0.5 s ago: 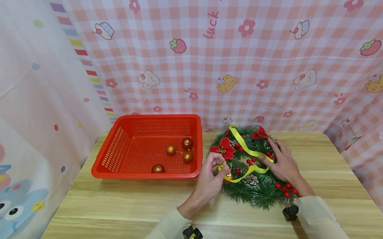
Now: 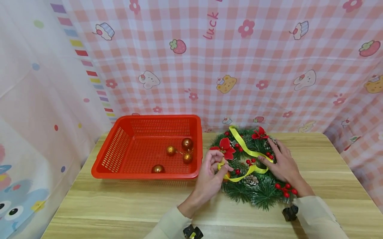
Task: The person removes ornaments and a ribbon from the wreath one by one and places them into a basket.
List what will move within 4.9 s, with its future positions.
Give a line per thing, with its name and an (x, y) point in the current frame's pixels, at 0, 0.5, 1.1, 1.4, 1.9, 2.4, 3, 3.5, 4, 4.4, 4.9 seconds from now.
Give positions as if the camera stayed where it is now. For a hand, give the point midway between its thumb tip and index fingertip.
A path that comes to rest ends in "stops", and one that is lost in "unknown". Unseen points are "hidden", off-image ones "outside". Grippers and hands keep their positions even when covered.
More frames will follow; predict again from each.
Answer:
small gold ball ornament: (226, 177) (216, 167) (204, 155) (193, 151) (179, 149) (169, 148) (155, 149) (158, 154) (164, 158) (168, 158) (168, 158)
left hand: (224, 158) (219, 147) (205, 139) (192, 134) (177, 132) (164, 128) (155, 129) (162, 137) (170, 146) (171, 149) (195, 150)

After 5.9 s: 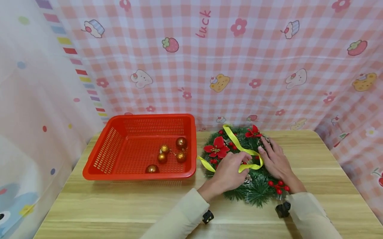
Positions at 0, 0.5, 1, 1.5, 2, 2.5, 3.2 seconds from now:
yellow satin ribbon: (259, 157) (260, 157) (259, 157) (247, 153) (226, 126) (182, 93) hidden
left hand: (247, 162) (248, 161) (245, 158) (239, 144) (215, 123) (168, 96) unknown

